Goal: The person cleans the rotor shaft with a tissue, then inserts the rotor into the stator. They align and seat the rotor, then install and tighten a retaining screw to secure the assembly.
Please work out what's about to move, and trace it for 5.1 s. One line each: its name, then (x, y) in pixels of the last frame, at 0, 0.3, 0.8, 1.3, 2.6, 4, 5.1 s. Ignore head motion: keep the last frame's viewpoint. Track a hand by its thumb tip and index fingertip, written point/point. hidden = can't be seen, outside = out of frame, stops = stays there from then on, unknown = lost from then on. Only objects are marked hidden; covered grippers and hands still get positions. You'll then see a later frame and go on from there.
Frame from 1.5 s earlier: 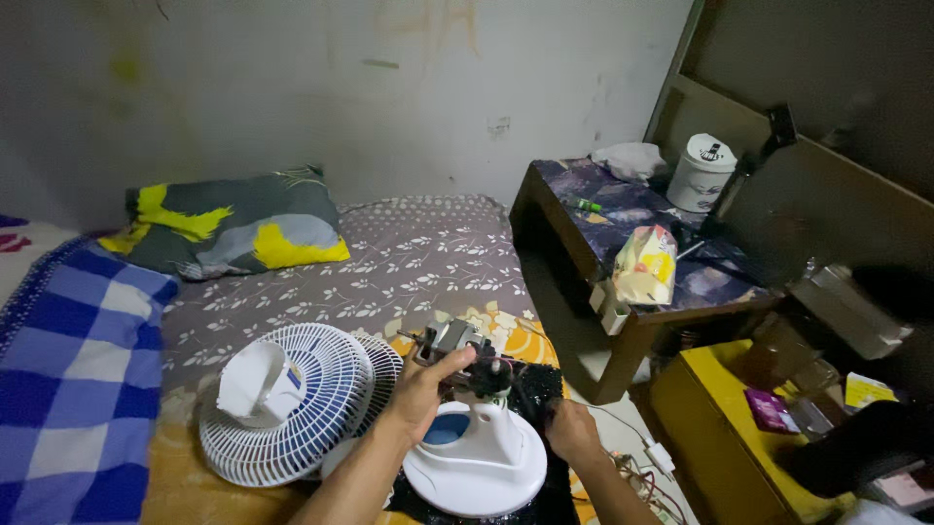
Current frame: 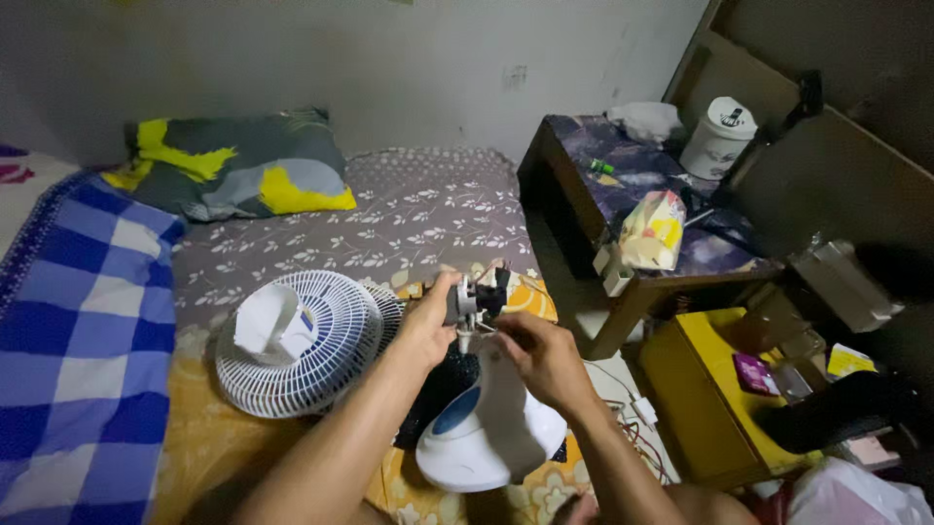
left hand: (457, 277)/(462, 283) (462, 275)/(473, 283) (468, 275)/(485, 284) (463, 274)/(481, 284) (460, 286)/(469, 292) stops
right hand: (501, 339)/(499, 322) (495, 330)/(493, 326) (495, 317)/(497, 314) (494, 318)/(492, 317) (541, 349)/(544, 352) (535, 351)/(543, 344) (533, 349)/(540, 341)

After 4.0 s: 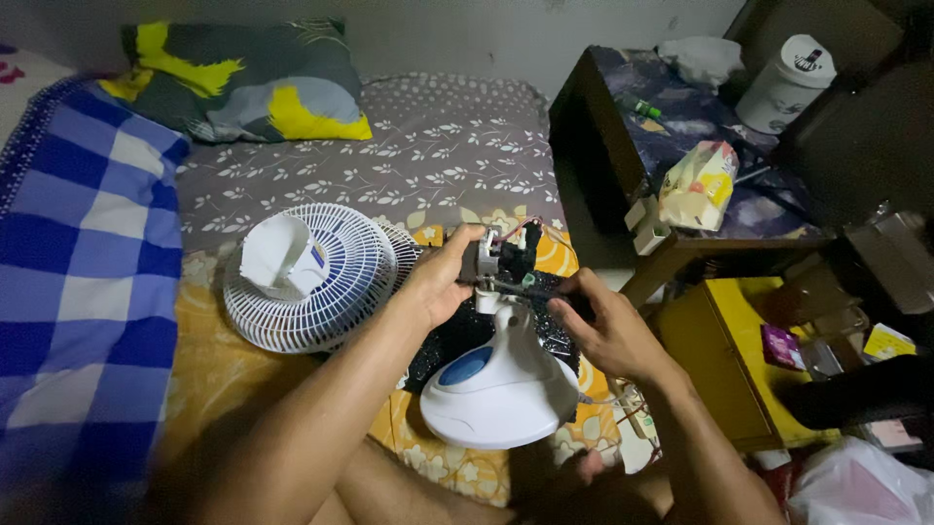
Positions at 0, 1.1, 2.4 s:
dark-handled screwdriver: (555, 298) (554, 298) (536, 285)
right hand: (554, 309)/(562, 301) (551, 306)/(560, 298) (557, 270)/(563, 292)

